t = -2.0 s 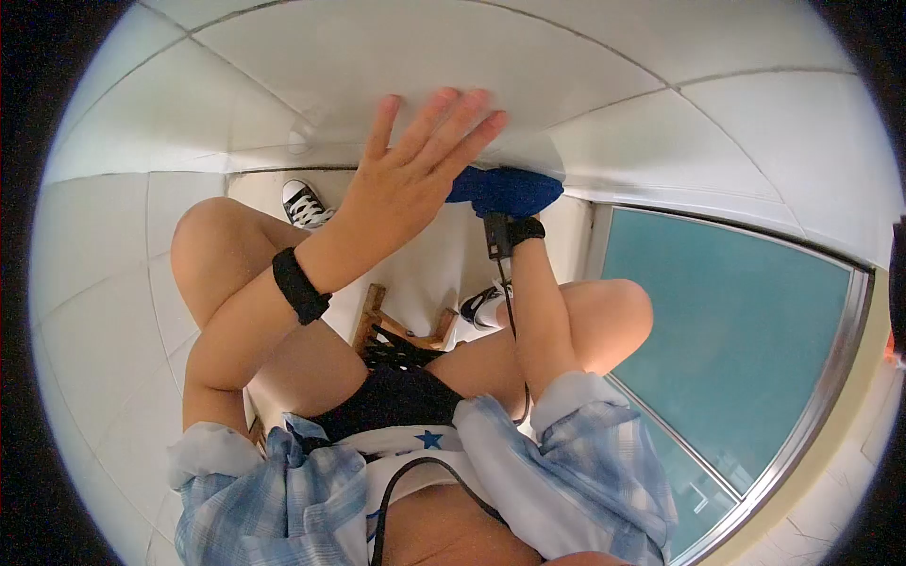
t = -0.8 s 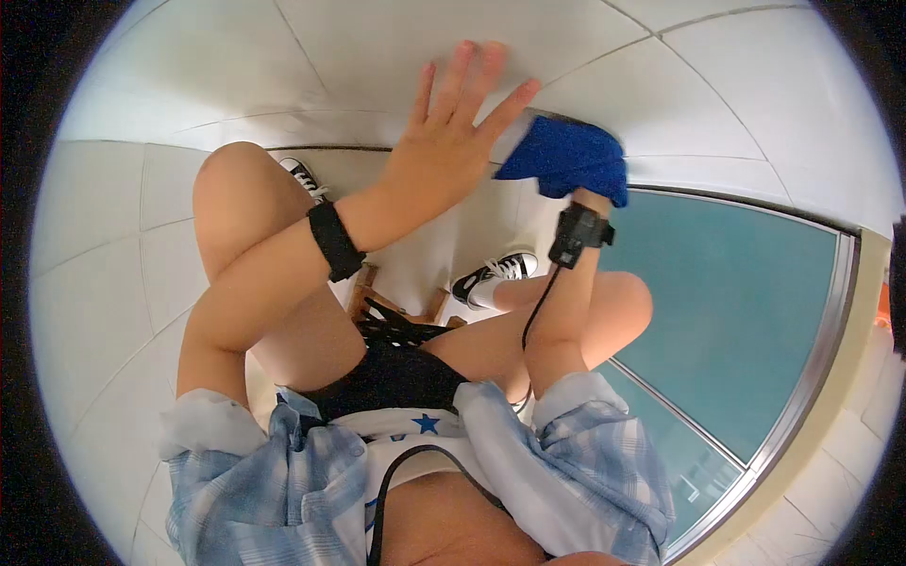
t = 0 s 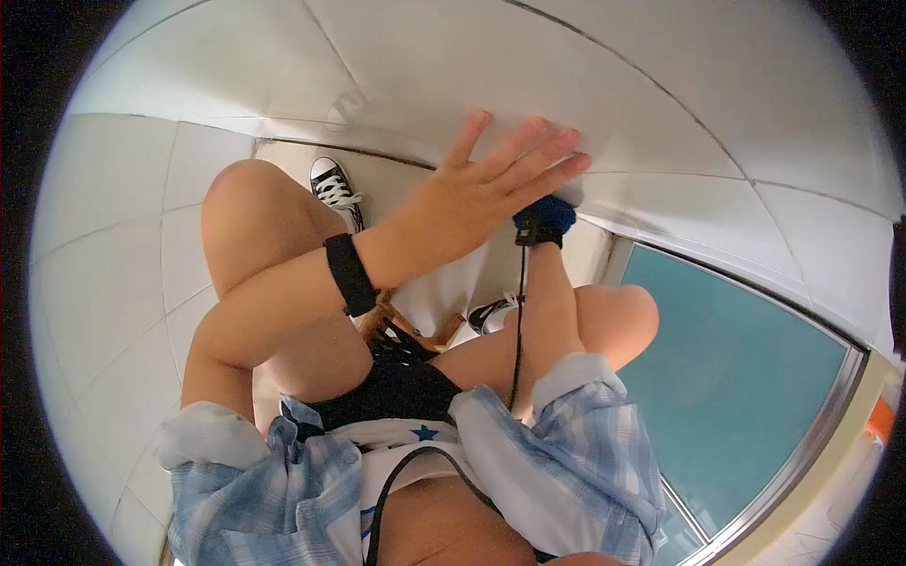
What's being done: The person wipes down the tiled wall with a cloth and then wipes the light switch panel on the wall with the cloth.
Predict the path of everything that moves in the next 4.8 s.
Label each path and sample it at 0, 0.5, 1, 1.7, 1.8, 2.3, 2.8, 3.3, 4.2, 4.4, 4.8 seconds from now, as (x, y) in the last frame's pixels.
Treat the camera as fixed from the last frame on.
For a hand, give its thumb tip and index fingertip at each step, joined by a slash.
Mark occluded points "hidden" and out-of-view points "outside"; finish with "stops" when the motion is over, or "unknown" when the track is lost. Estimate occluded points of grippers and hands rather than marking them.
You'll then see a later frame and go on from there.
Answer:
blue cloth: (549, 215) (519, 202) (631, 233) (586, 202) (603, 201) (616, 216) (595, 215) (746, 335) (835, 243) (841, 237) (716, 183)
right hand: (512, 179)/(525, 177) (471, 157)/(487, 149) (647, 204)/(653, 196) (551, 169)/(563, 161) (575, 173)/(585, 163) (639, 189)/(642, 178) (621, 183)/(622, 171) (793, 359)/(796, 308) (821, 215)/(868, 221) (809, 194)/(856, 200) (659, 177)/(714, 150)

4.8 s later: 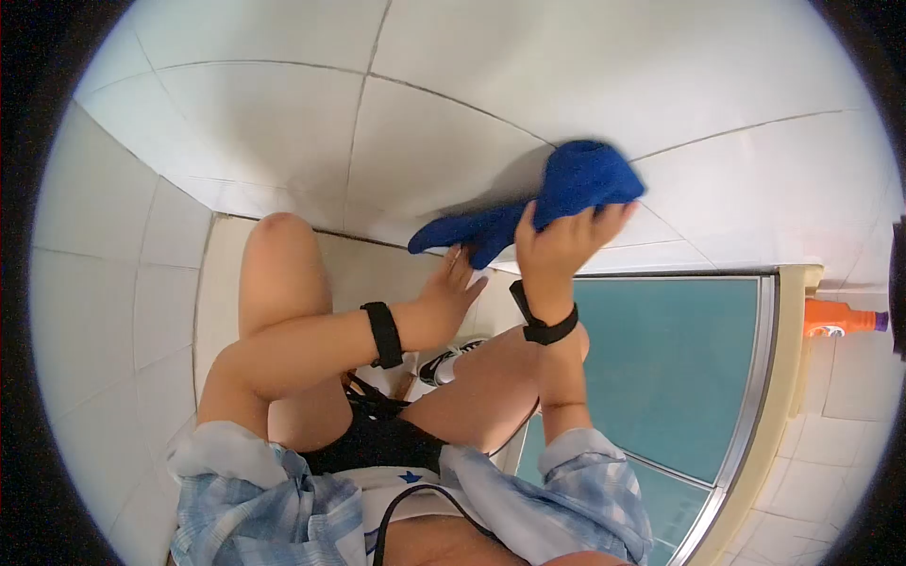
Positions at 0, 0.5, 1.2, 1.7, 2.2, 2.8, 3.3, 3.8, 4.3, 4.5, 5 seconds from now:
blue cloth: (563, 191) (552, 202) (523, 206) (505, 203) (536, 228) (627, 276) (642, 266) (676, 312) (773, 325) (788, 316) (783, 295)
left hand: (455, 307)/(478, 273) (459, 310)/(484, 279) (461, 296)/(481, 270) (451, 296)/(470, 272) (449, 300)/(483, 269) (500, 309)/(532, 293) (536, 303)/(544, 289) (628, 326)/(658, 312) (760, 349)/(778, 325) (783, 327)/(809, 320) (775, 309)/(796, 304)
right hand: (530, 199)/(556, 172) (527, 215)/(544, 195) (491, 230)/(511, 216) (468, 218)/(487, 213) (526, 229)/(547, 231) (598, 260)/(632, 257) (621, 264)/(637, 261) (676, 342)/(691, 313) (689, 369)/(711, 363) (700, 371)/(717, 367) (713, 358)/(720, 354)

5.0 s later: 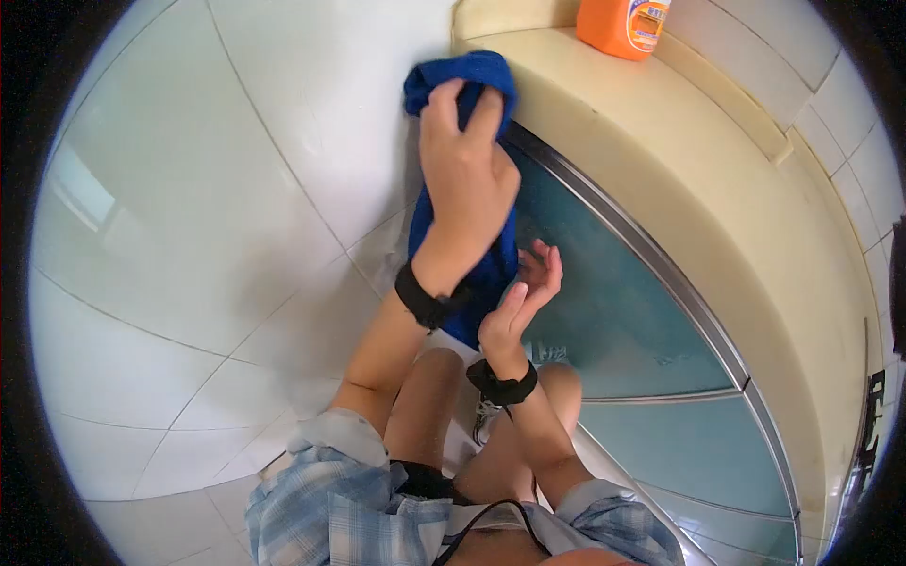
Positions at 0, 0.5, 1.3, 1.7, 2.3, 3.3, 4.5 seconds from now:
blue cloth: (462, 120) (544, 137) (549, 127) (547, 133) (492, 138) (436, 303) (408, 323)
left hand: (489, 140)/(497, 88) (567, 201)/(606, 169) (552, 181)/(595, 145) (552, 181)/(594, 150) (485, 155)/(519, 116) unknown
right hand: (523, 280)/(555, 244) (464, 223)/(508, 211) (526, 263)/(527, 234) (535, 263)/(539, 229) (468, 258)/(481, 223) (415, 318)/(413, 299) (406, 282)/(401, 289)

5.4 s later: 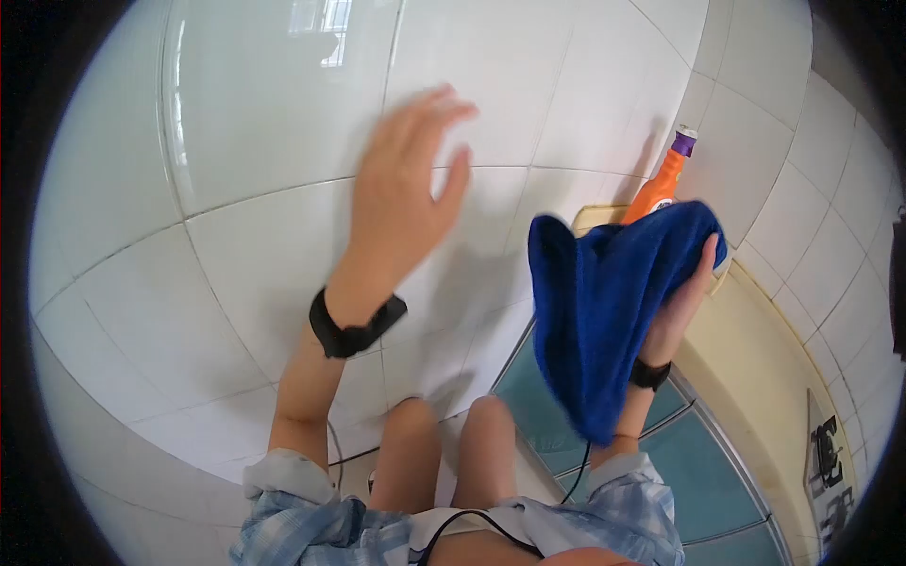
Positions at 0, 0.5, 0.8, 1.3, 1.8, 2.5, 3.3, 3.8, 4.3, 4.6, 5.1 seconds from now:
blue cloth: (612, 290) (476, 200) (504, 213) (559, 113) (504, 30) (584, 7) outside outside (626, 63) (545, 114) (565, 162)
left hand: (457, 147)/(468, 108) (414, 102)/(419, 61) (414, 106)/(422, 62) (405, 114)/(418, 71) (405, 112)/(417, 70) unknown
right hand: (711, 233)/(676, 212) (474, 157)/(500, 148) (559, 131)/(583, 130) (617, 31)/(629, 43) outside outside outside outside (622, 5)/(646, 6) (539, 98)/(563, 70) (568, 129)/(601, 125)

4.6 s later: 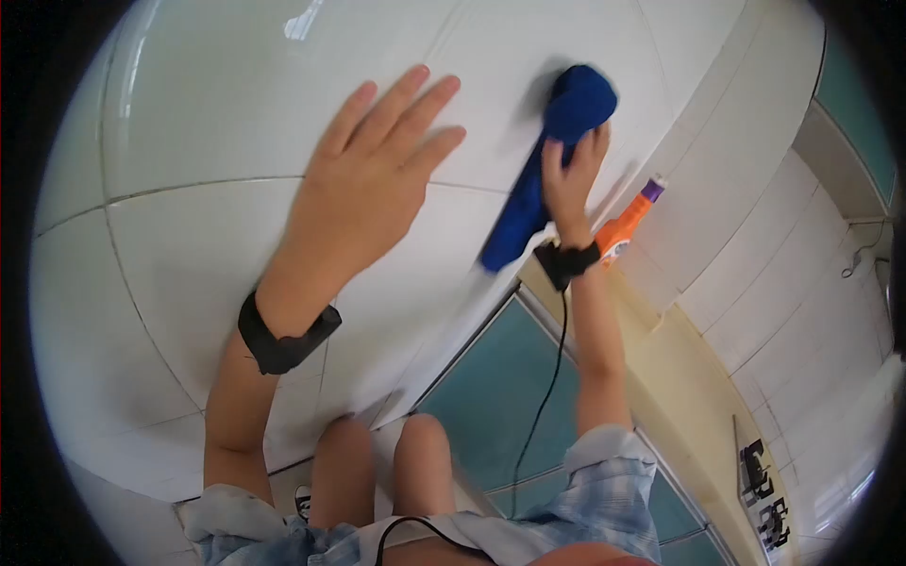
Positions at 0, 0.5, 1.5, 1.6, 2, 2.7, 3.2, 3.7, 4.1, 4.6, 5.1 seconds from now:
blue cloth: (552, 149) (548, 197) (432, 250) (471, 232) (512, 209) (439, 349) (470, 299) (462, 338) (461, 322) (376, 385) (455, 328)
left hand: (415, 165)/(454, 134) (430, 166)/(488, 135) (446, 167)/(502, 141) (443, 169)/(497, 142) (428, 178)/(470, 138) (436, 173)/(483, 136) (453, 198)/(494, 173) (446, 393)/(461, 386) (456, 413)/(472, 404) (458, 415)/(472, 405) (448, 414)/(463, 403)
right hand: (551, 131)/(583, 109) (562, 165)/(591, 166) (423, 280)/(444, 251) (465, 220)/(490, 209) (470, 214)/(494, 206) (421, 337)/(441, 333) (445, 296)/(465, 285) (433, 338)/(450, 328) (441, 320)/(454, 311) (382, 384)/(388, 387) (424, 339)/(434, 330)

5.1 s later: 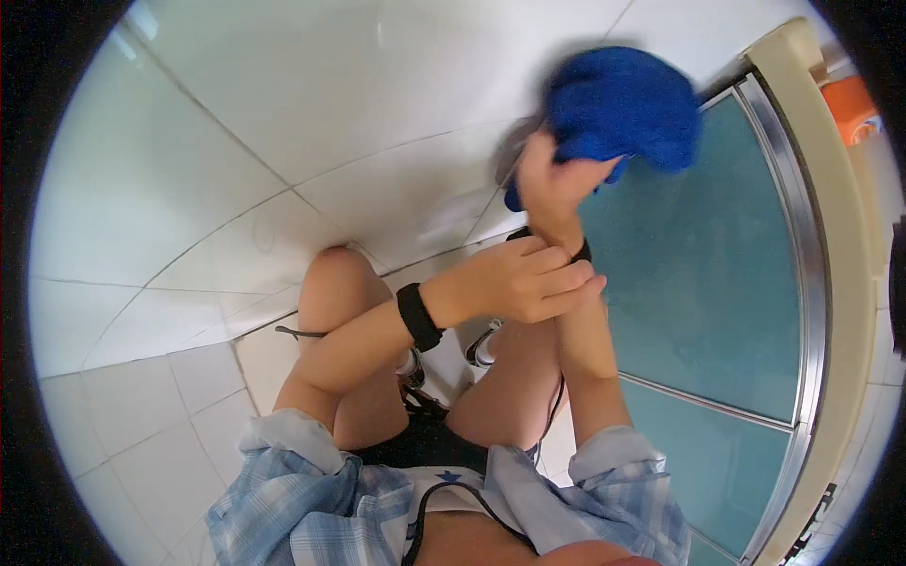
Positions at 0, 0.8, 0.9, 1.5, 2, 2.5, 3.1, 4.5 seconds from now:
blue cloth: (614, 113) (629, 144) (612, 154) (595, 158) (484, 233) (518, 268) (600, 213) (557, 191)
left hand: (565, 286)/(598, 276) (562, 285)/(589, 274) (562, 287)/(589, 276) (567, 299)/(597, 285) (557, 266)/(569, 255) (514, 201)/(547, 187) (550, 236)/(551, 206) (514, 318)/(533, 299)
right hand: (544, 124)/(568, 108) (609, 130)/(653, 128) (595, 137)/(635, 138) (535, 157)/(549, 142) (477, 255)/(459, 247) (545, 239)/(536, 195) (625, 224)/(611, 176) (594, 158)/(624, 146)

